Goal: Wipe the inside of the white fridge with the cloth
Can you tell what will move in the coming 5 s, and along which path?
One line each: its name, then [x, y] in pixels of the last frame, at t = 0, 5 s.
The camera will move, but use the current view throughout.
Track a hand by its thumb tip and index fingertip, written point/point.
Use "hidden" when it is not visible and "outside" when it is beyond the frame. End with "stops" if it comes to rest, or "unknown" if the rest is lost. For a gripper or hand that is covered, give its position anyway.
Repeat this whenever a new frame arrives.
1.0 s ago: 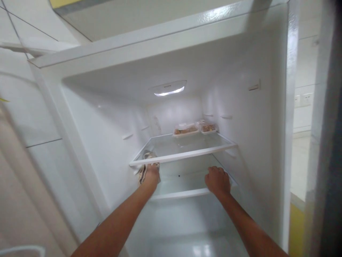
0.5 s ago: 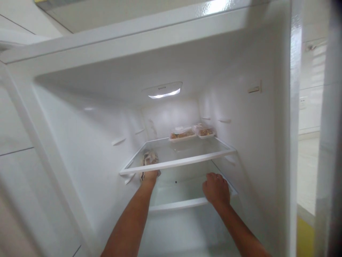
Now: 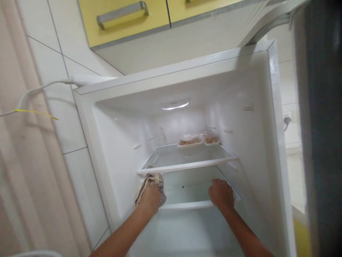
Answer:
beige and brown patterned cloth: [150, 188] [216, 163]
left hand: [156, 205]/[159, 197] [224, 162]/[225, 162]

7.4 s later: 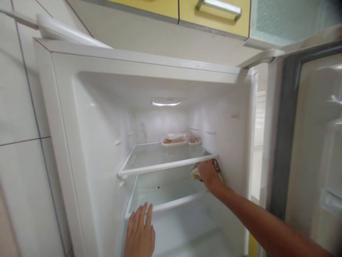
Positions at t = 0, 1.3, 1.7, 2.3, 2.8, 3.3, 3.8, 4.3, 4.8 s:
beige and brown patterned cloth: hidden [191, 155] [197, 161] [211, 181] [199, 165] [189, 153] [198, 162] [201, 189] [219, 178]

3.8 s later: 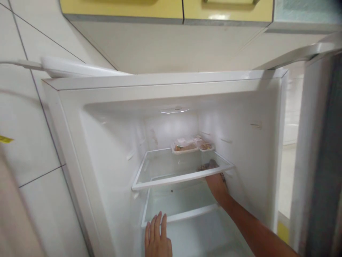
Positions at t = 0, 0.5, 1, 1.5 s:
beige and brown patterned cloth: [212, 170] [216, 200] [238, 197] [237, 184]
right hand: [204, 176]/[202, 171] [221, 211]/[214, 193] [242, 201]/[236, 196] [238, 187]/[230, 178]

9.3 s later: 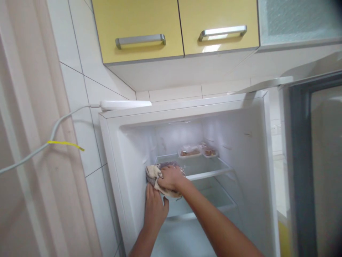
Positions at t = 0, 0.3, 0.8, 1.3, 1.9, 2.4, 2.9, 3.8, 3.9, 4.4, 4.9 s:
beige and brown patterned cloth: [162, 178] [181, 174] [212, 168] [166, 175] [162, 172] [163, 166] [165, 156] [164, 174] [165, 174] [164, 162] [165, 158]
left hand: [160, 195]/[158, 184] [160, 197]/[160, 180] [160, 197]/[160, 179] [161, 202]/[160, 185] [178, 178]/[175, 165] [175, 165]/[171, 158] [174, 157]/[171, 152] [175, 177]/[173, 167] [175, 179]/[173, 168] [174, 163]/[171, 157] [174, 157]/[172, 154]
right hand: [158, 180]/[159, 176] [180, 173]/[183, 170] [206, 166]/[211, 167] [163, 176]/[166, 173] [179, 161]/[176, 157] [211, 176]/[207, 170] [213, 177]/[206, 170] [214, 179]/[207, 170] [214, 180]/[207, 170] [214, 178]/[207, 170] [212, 177]/[207, 170]

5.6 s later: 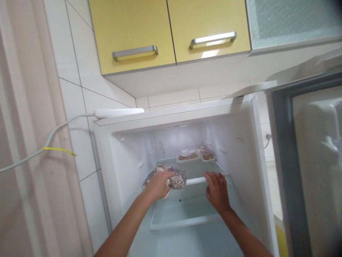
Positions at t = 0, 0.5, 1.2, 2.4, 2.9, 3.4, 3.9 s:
beige and brown patterned cloth: [166, 178] [135, 175] [153, 147] [154, 153] [142, 160] [142, 143] [152, 145]
left hand: [167, 185]/[175, 175] [141, 186]/[151, 181] [162, 155]/[168, 154] [168, 156]/[165, 153] [154, 166]/[156, 168] [151, 145]/[153, 146] [157, 151]/[158, 150]

